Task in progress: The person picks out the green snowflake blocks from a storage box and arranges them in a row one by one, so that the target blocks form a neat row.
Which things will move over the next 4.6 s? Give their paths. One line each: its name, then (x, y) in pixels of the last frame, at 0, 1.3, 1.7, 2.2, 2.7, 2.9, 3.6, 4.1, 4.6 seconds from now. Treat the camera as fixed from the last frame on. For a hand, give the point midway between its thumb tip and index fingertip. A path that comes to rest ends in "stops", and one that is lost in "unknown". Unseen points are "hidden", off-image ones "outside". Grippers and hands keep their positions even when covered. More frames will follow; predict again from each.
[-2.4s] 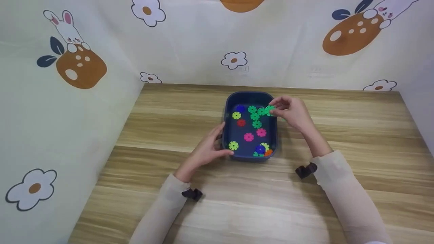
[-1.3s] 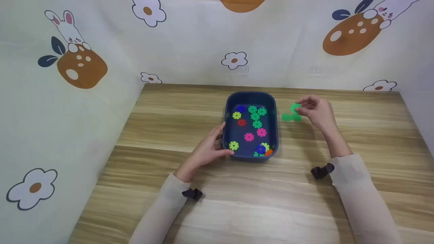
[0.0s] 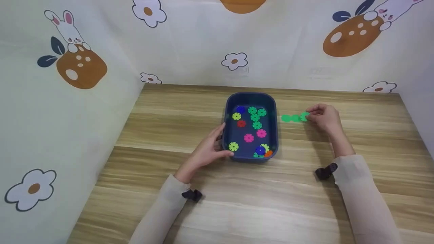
right hand: (304, 116) (306, 112) (303, 108) (298, 105) (291, 103) (287, 104) (274, 105) (263, 108) (248, 116)

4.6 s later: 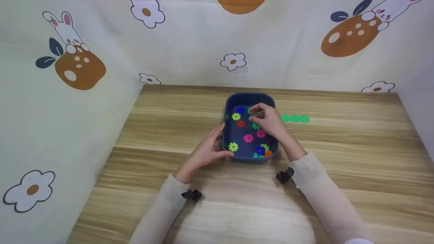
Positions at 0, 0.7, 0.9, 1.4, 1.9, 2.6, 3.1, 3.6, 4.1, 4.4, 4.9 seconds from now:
green snowflake block: (256, 125) (247, 131) (245, 133) (244, 130) (243, 129) (243, 124) (252, 115) (266, 109) (281, 107) (290, 107) (301, 108)
right hand: (247, 116) (242, 131) (243, 134) (241, 133) (239, 130) (240, 123) (250, 115) (264, 109) (279, 106) (289, 106) (300, 107)

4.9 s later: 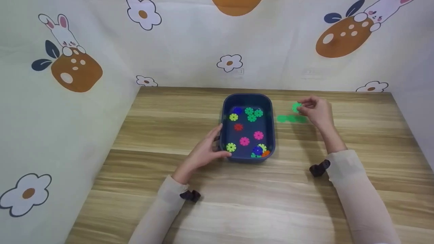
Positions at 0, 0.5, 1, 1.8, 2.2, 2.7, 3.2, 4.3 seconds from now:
green snowflake block: (297, 108) (304, 111) (309, 116) stops
right hand: (296, 107) (304, 111) (309, 116) (310, 120) (310, 120) (310, 118) (306, 111) (278, 102)

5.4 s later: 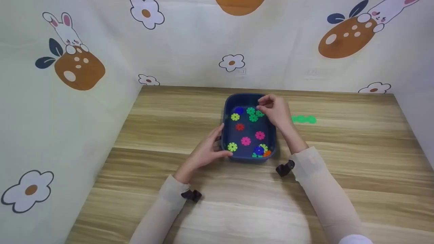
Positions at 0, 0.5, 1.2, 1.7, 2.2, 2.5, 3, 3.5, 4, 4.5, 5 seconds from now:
green snowflake block: (254, 118) (254, 118) (254, 118) (243, 129) (242, 133) (241, 133) (238, 132) (244, 122) (281, 109) (313, 109) (322, 117)
right hand: (256, 106) (247, 109) (243, 117) (240, 129) (238, 136) (238, 135) (236, 131) (243, 121) (280, 107) (314, 109) (322, 116)

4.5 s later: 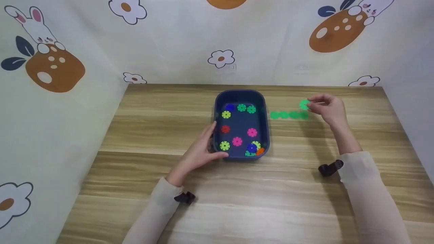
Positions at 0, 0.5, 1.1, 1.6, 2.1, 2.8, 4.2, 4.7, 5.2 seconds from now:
green snowflake block: (305, 105) (313, 112) stops
green snowflake block: (241, 108) (241, 108) (241, 108) (241, 108) (241, 108) (241, 108) (241, 108) (241, 108) (231, 129)
right hand: (305, 104) (314, 111) (313, 115) (313, 116) (314, 113) (299, 101) (238, 105) (234, 109) (227, 129)

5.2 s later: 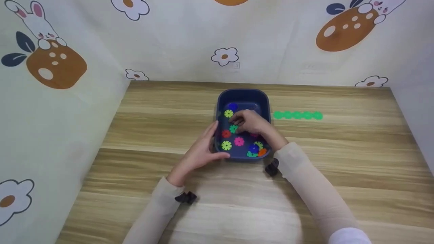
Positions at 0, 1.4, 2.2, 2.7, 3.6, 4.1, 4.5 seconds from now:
green snowflake block: (233, 129) (232, 134) (235, 127) (246, 119) (290, 104) (317, 104) (326, 110)
right hand: (230, 129) (227, 136) (230, 127) (242, 118) (287, 102) (315, 103) (326, 109)

